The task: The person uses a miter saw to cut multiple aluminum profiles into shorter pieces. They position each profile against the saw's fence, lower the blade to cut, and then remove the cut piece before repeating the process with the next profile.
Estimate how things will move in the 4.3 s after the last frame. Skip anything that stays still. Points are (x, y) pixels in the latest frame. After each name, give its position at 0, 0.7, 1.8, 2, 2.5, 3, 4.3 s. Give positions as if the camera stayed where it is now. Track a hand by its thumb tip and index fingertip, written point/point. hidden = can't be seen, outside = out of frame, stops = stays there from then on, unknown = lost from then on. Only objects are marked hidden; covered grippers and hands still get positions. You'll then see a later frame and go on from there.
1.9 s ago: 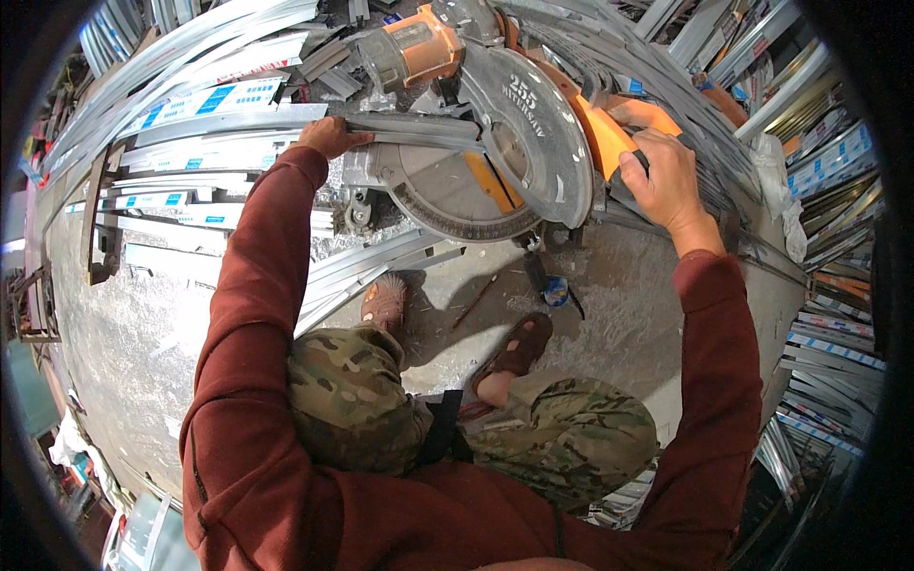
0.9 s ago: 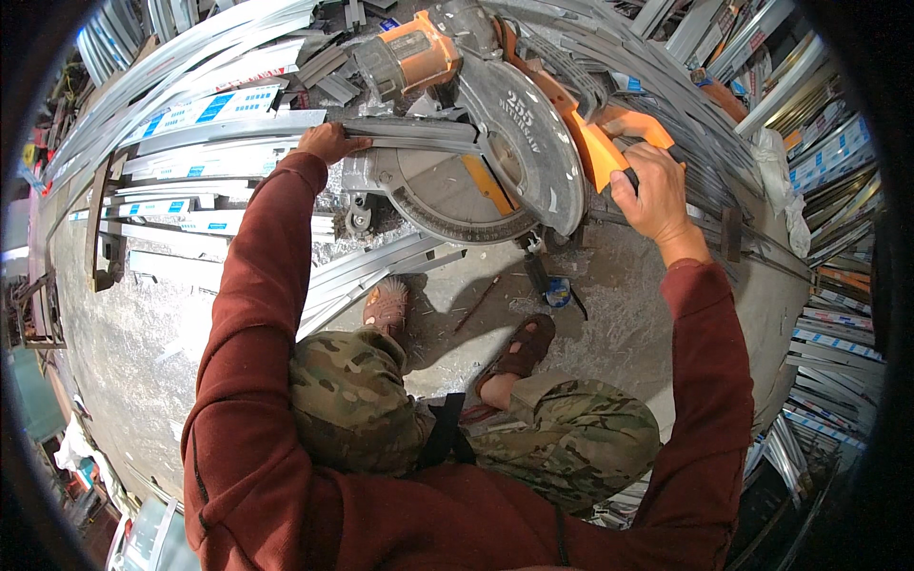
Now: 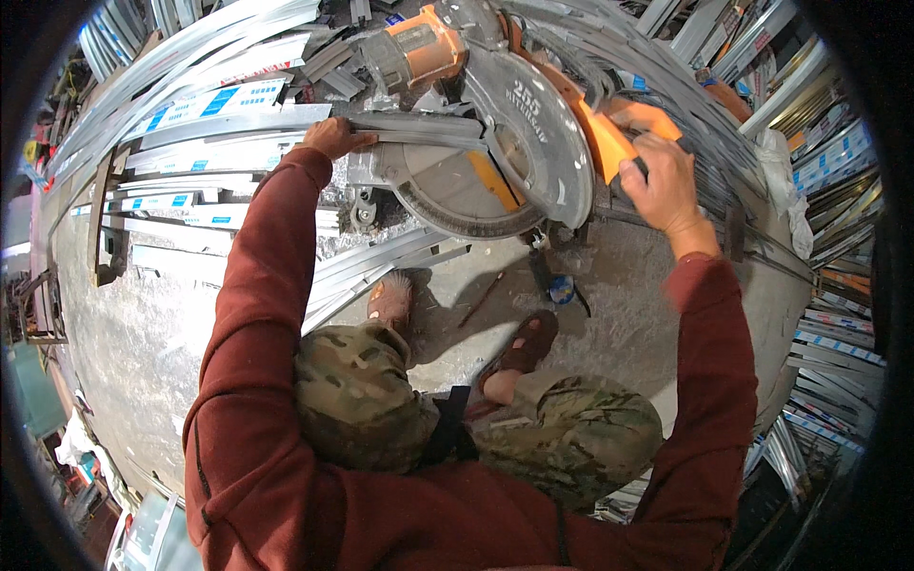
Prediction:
orange and gray miter saw: (534, 131) (582, 81) (557, 90) (549, 102) (530, 105) (528, 112) (533, 139)
silver aluminum profile: (356, 136) (280, 369) hidden hidden hidden hidden hidden
silver aluminum profile: hidden (290, 344) (294, 273) (315, 231) (347, 132) stops
left hand: (375, 139)/(347, 138) (279, 360)/(277, 374) (303, 278)/(294, 268) (330, 231)/(330, 220) (380, 138)/(341, 138) (384, 137)/(352, 134) (382, 137)/(350, 136)
right hand: (622, 162)/(638, 158) (690, 77)/(685, 69) (665, 75)/(664, 71) (652, 81)/(653, 85) (634, 74)/(625, 62) (625, 105)/(619, 90) (615, 176)/(632, 174)

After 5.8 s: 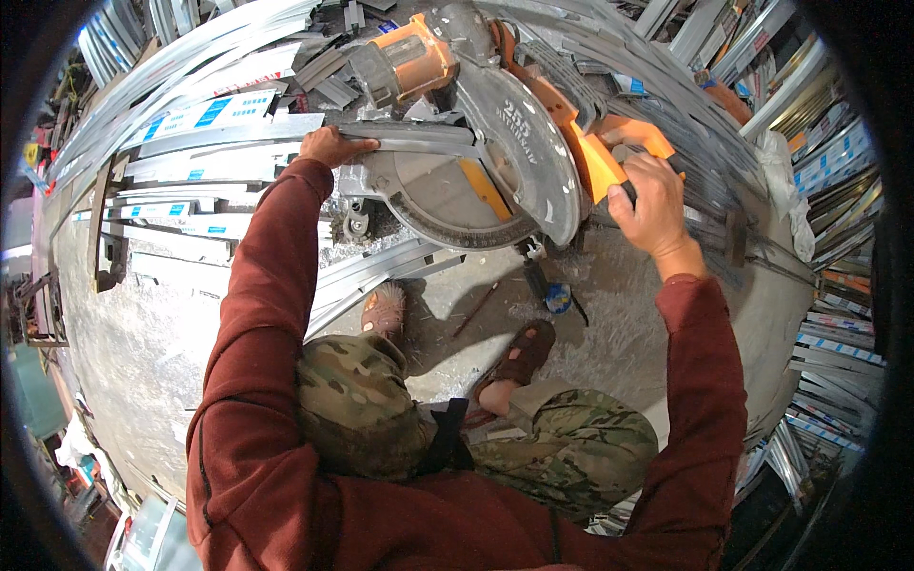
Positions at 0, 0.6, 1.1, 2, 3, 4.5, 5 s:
orange and gray miter saw: (523, 147) (518, 104) (519, 103) (523, 134) (522, 146) (573, 87) (580, 87)
silver aluminum profile: (350, 143) (318, 152) (323, 145) (342, 145) (343, 144) (262, 409) (286, 398)
silver aluminum profile: hidden hidden hidden hidden hidden (279, 357) (303, 341)
left hand: (375, 146)/(339, 144) (349, 152)/(340, 150) (360, 149)/(334, 148) (368, 146)/(339, 150) (369, 148)/(342, 150) (298, 387)/(288, 396) (318, 337)/(310, 328)
right hand: (610, 187)/(626, 181) (613, 49)/(629, 55) (610, 47)/(624, 55) (614, 152)/(627, 148) (609, 184)/(626, 179) (685, 77)/(686, 76) (700, 79)/(698, 71)

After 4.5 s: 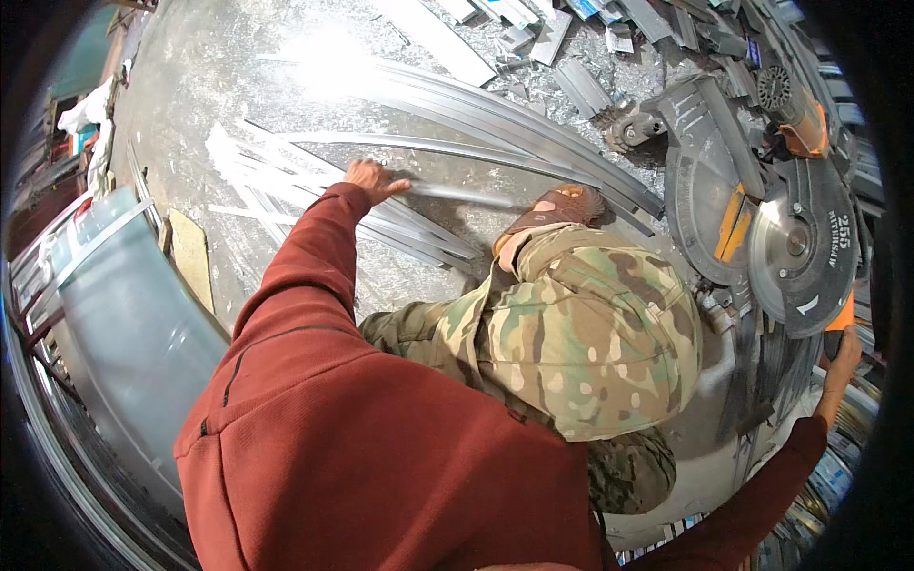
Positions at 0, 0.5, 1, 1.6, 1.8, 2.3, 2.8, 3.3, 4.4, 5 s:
orange and gray miter saw: (804, 240) (806, 244) (802, 245) (806, 250) (805, 253) (803, 258) (794, 261) (787, 259) (782, 258) (814, 248)
silver aluminum profile: (388, 184) (436, 198) (436, 198) hidden hidden hidden hidden hidden hidden hidden
silver aluminum profile: (414, 143) (450, 150) (538, 114) (670, 67) (674, 72) (667, 72) (669, 75) (668, 74) (667, 73) (649, 65)
left hand: (409, 186)/(383, 183) (470, 160)/(469, 146) (560, 126)/(559, 117) (690, 102)/(659, 61) (698, 112)/(671, 67) (686, 95)/(657, 62) (690, 101)/(661, 65) (690, 101)/(657, 62) (689, 100)/(654, 61) (677, 80)/(644, 61)
right hand: (847, 331)/(846, 328) (850, 343)/(851, 336) (847, 331)/(847, 324) (845, 323)/(844, 309) (839, 325)/(840, 315) (824, 324)/(823, 319) (803, 332)/(804, 339) (792, 333)/(794, 341) (784, 335)/(789, 338) (855, 308)/(850, 294)

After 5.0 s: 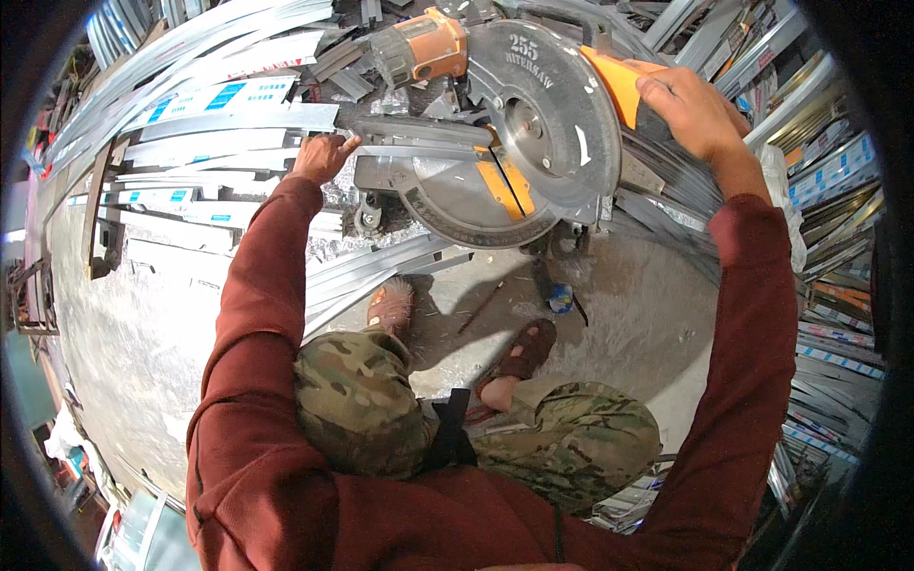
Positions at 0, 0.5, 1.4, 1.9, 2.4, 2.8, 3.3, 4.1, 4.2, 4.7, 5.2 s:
orange and gray miter saw: (546, 114) (548, 108) (547, 135) (546, 148) (545, 151) (544, 153) (543, 156) (559, 115) (587, 113) (597, 101) (568, 108)
silver aluminum profile: (344, 150) (342, 150) (358, 136) (357, 137) (358, 136) (356, 137) (357, 137) (299, 226) (279, 278) hidden hidden
silver aluminum profile: hidden hidden hidden hidden hidden hidden hidden hidden hidden (294, 341) (291, 316)
left hand: (362, 140)/(341, 150) (356, 156)/(341, 149) (376, 140)/(349, 143) (378, 140)/(350, 144) (376, 140)/(348, 140) (373, 139)/(349, 142) (376, 140)/(347, 144) (317, 224)/(298, 230) (293, 274)/(279, 278) (309, 343)/(298, 333) (301, 318)/(294, 317)
right hand: (640, 84)/(633, 80) (644, 76)/(646, 78) (635, 154)/(640, 147) (630, 177)/(644, 177) (627, 187)/(643, 185) (625, 191)/(641, 189) (623, 197)/(639, 193) (686, 108)/(672, 86) (710, 116)/(697, 98) (709, 103)/(703, 95) (679, 88)/(678, 86)

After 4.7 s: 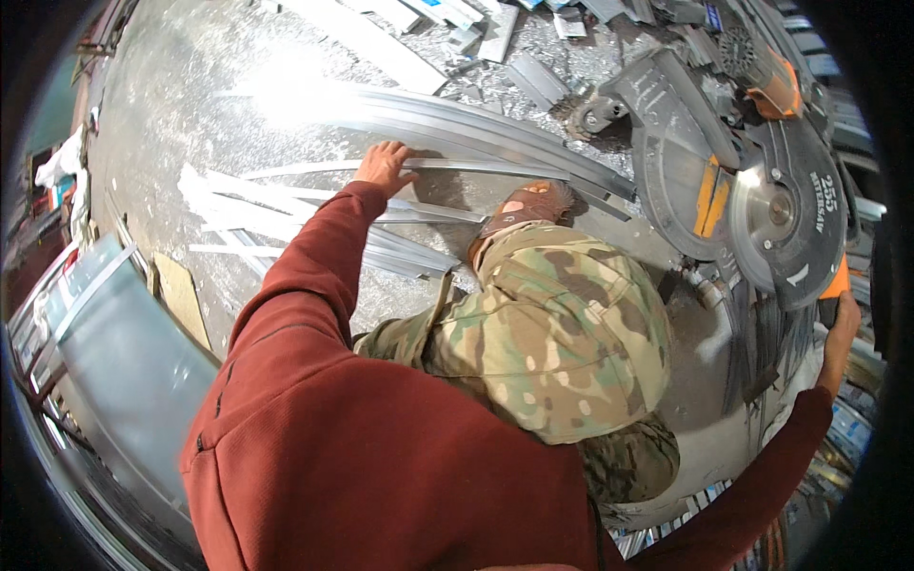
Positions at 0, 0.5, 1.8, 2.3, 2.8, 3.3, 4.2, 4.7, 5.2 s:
orange and gray miter saw: (788, 208) (788, 206) (788, 226) (776, 229) (770, 229) (768, 229) (777, 227) (796, 210) (795, 217)
silver aluminum profile: (400, 163) (426, 139) (624, 48) (623, 47) (623, 46) (619, 44) (627, 50) (610, 48) (627, 48)
left hand: (415, 175)/(409, 157) (437, 148)/(427, 141) (642, 67)/(606, 46) (642, 67)/(607, 38) (641, 67)/(609, 43) (634, 61)/(606, 45) (646, 72)/(610, 42) (633, 65)/(612, 45) (647, 71)/(613, 46)
right hand: (843, 299)/(843, 289) (849, 283)/(846, 278) (818, 294)/(819, 287) (793, 303)/(796, 307) (784, 305)/(787, 309) (781, 305)/(785, 311) (796, 302)/(798, 307) (849, 269)/(843, 259) (843, 280)/(842, 262)

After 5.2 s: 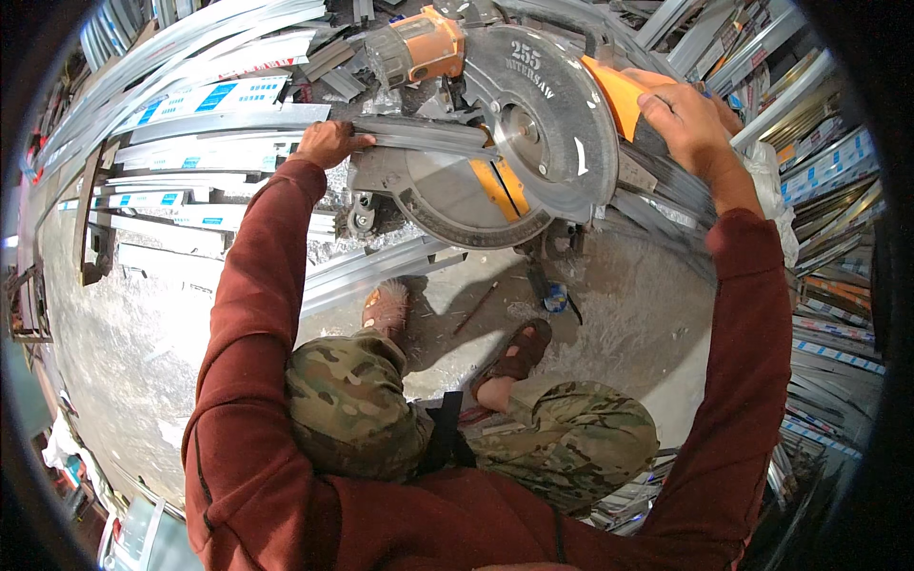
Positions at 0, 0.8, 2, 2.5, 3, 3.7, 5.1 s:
orange and gray miter saw: (543, 120) (543, 147) (540, 154) (531, 127) (589, 101) (582, 109) (548, 130)
silver aluminum profile: (350, 137) (351, 136) (350, 136) (321, 165) (268, 360) hidden hidden
silver aluminum profile: hidden hidden hidden hidden hidden (276, 277) (354, 133)
left hand: (374, 140)/(344, 144) (371, 136)/(339, 142) (371, 137)/(339, 141) (342, 168)/(316, 169) (275, 358)/(265, 362) (281, 279)/(275, 272) (384, 138)/(354, 132)
right hand: (644, 99)/(637, 85) (627, 178)/(642, 177) (619, 196)/(634, 192) (625, 102)/(626, 96) (700, 94)/(698, 88) (701, 110)/(699, 106) (641, 134)/(635, 112)

